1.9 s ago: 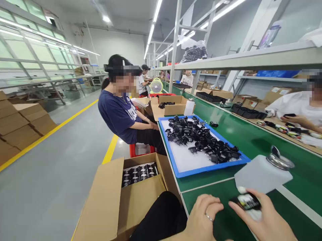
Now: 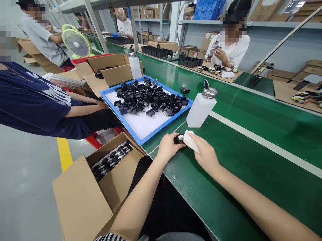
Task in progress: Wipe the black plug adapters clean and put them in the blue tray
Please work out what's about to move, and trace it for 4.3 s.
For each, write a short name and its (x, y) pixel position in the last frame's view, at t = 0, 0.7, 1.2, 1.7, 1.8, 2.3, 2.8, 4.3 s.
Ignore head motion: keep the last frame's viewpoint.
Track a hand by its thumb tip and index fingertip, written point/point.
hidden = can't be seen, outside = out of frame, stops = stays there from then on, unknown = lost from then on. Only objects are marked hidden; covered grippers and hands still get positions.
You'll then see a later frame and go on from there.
black adapter body: (185, 90) (185, 90) (207, 95) (223, 98) (226, 99) (201, 148) (195, 157) (190, 153)
white wiping cloth: (191, 141) (184, 143) (215, 156) (215, 156) (215, 156) (215, 156) (214, 145) (219, 160)
white wiping cloth: (193, 144) (183, 148) (218, 162) (218, 162) (218, 162) (218, 162) (217, 152) (214, 172)
left hand: (184, 144)/(181, 136) (181, 143)/(181, 139) (184, 144)/(182, 133) (184, 142)/(184, 133) (182, 139)/(181, 129) (207, 154)/(204, 141) (195, 163)/(194, 152) (189, 159)/(187, 148)
right hand: (199, 144)/(189, 132) (195, 150)/(180, 140) (213, 113)/(215, 108) (211, 101)/(218, 97) (217, 101)/(226, 95) (212, 152)/(211, 133) (217, 144)/(214, 140) (225, 144)/(222, 143)

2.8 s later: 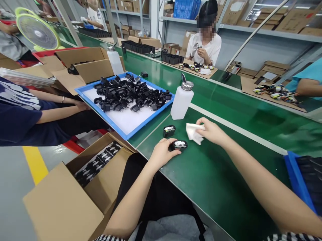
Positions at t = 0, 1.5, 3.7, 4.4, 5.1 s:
black adapter body: (179, 145) (173, 141) hidden (171, 136) (171, 136)
black adapter body: (144, 75) (144, 75) (144, 75) (144, 75) (169, 153)
white wiping cloth: (195, 133) (199, 145) (199, 145) (199, 145) (175, 149)
white wiping cloth: (196, 137) (193, 153) (193, 153) (193, 153) (176, 152)
left hand: (179, 151)/(178, 141) (175, 148)/(172, 138) unknown
right hand: (197, 131)/(194, 128) (204, 131)/(202, 131) unknown

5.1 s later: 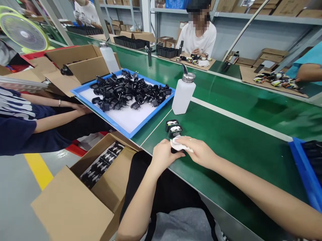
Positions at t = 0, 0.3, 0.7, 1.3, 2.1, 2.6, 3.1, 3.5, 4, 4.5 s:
black adapter body: (175, 149) (182, 147) (182, 147) (179, 146) stops
black two-pin plug cap: hidden hidden hidden hidden (148, 104) (175, 112) (178, 112) (175, 117) (173, 116) (171, 117)
white wiping cloth: (180, 144) (198, 145) (201, 129) (213, 135) (209, 140) stops
white wiping cloth: (182, 147) (199, 148) (201, 134) (197, 148) stops
left hand: (183, 153)/(178, 146) (183, 153)/(179, 142) (183, 153)/(179, 143) (182, 154)/(178, 141) (145, 102)/(149, 104) (165, 126)/(168, 116) (171, 125)/(170, 117) (173, 123)/(171, 116) stops
right hand: (188, 144)/(176, 139) (204, 144)/(194, 142) (198, 122)/(197, 124) (211, 128)/(207, 127) (173, 109)/(167, 102) (175, 109)/(173, 108) (178, 109)/(175, 110) (175, 122)/(173, 116) (175, 117)/(176, 115) (175, 118)/(174, 117)

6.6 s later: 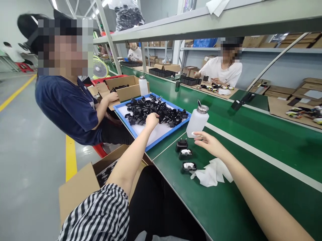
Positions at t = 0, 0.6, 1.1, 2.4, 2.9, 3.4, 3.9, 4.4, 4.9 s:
black two-pin plug cap: hidden (191, 141) (188, 151) (188, 153) (186, 153) (187, 152) (188, 153) (188, 154) (181, 147)
left hand: (158, 119)/(159, 116) (178, 142)/(181, 136) (185, 159)/(184, 148) (183, 158)/(181, 155) (184, 158)/(185, 152) (183, 158)/(181, 153) (183, 159)/(181, 155) (184, 160)/(183, 154) (157, 125)/(158, 124)
right hand: (194, 141)/(192, 135) (191, 144)/(189, 140) (189, 153)/(185, 149) (189, 159)/(187, 155) (188, 158)/(188, 155) (189, 159)/(189, 155) (188, 159)/(189, 158) (188, 158)/(188, 156) (194, 150)/(193, 143)

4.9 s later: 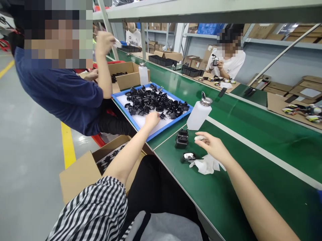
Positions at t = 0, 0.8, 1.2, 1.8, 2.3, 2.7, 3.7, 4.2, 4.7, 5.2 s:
black adapter body: (183, 135) (183, 135) (183, 135) (183, 135) (183, 135) (182, 132) (272, 175) outside stops
black adapter body: (182, 143) (182, 143) (182, 143) (182, 143) (182, 143) (181, 138) (293, 232) outside outside outside
black adapter body: (189, 158) (188, 160) (188, 158) (194, 157) (182, 149) (182, 146) outside outside hidden hidden
black two-pin plug cap: (183, 132) (183, 132) (183, 132) (183, 132) (183, 132) (182, 129) (274, 173) outside stops
black two-pin plug cap: (182, 138) (182, 138) (182, 138) (182, 138) (182, 138) (182, 136) (300, 232) outside outside outside
black two-pin plug cap: (162, 116) (191, 154) (191, 154) (195, 153) (182, 145) (182, 142) outside outside outside outside
white wiping cloth: (215, 163) (215, 163) (215, 163) (215, 163) (215, 163) (215, 163) (215, 163) (215, 163) (215, 163) (227, 159)
left hand: (158, 116)/(159, 114) (185, 164)/(182, 151) (186, 159)/(185, 150) (185, 158)/(186, 155) (182, 160)/(173, 129) (186, 154)/(185, 131) (239, 221)/(237, 216) (236, 219)/(237, 215) (202, 173)/(203, 169) (198, 159)/(197, 161)
right hand: (195, 140)/(193, 135) (192, 157)/(187, 149) (192, 158)/(188, 147) (194, 158)/(191, 156) (184, 158)/(192, 133) (178, 156)/(184, 122) unknown

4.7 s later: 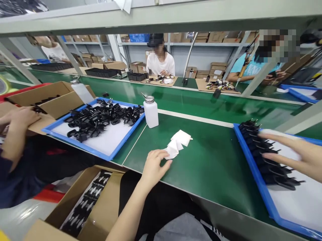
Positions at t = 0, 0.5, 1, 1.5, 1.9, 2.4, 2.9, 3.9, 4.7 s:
white wiping cloth: (182, 139) (182, 140) (179, 135) (179, 146) (180, 152) (183, 157) (181, 155) (181, 149) (178, 147)
white wiping cloth: (172, 150) (168, 153) (160, 152) (153, 152) (153, 152) (153, 152) (153, 152) (153, 152) (159, 151)
left hand: (169, 161)/(170, 157) (164, 151)/(164, 153) (153, 145)/(150, 143) (175, 143)/(175, 140) (176, 144)/(177, 144) (172, 144)/(178, 145) (176, 142)/(177, 144) (172, 138)/(171, 134) (155, 144)/(154, 141)
right hand: (266, 154)/(259, 137) (178, 139)/(179, 135) (179, 137)/(181, 137) (176, 138)/(180, 143) (177, 139)/(181, 145) (183, 148)/(186, 148) (186, 143)/(188, 143) (186, 138)/(184, 134) (175, 151)/(175, 140)

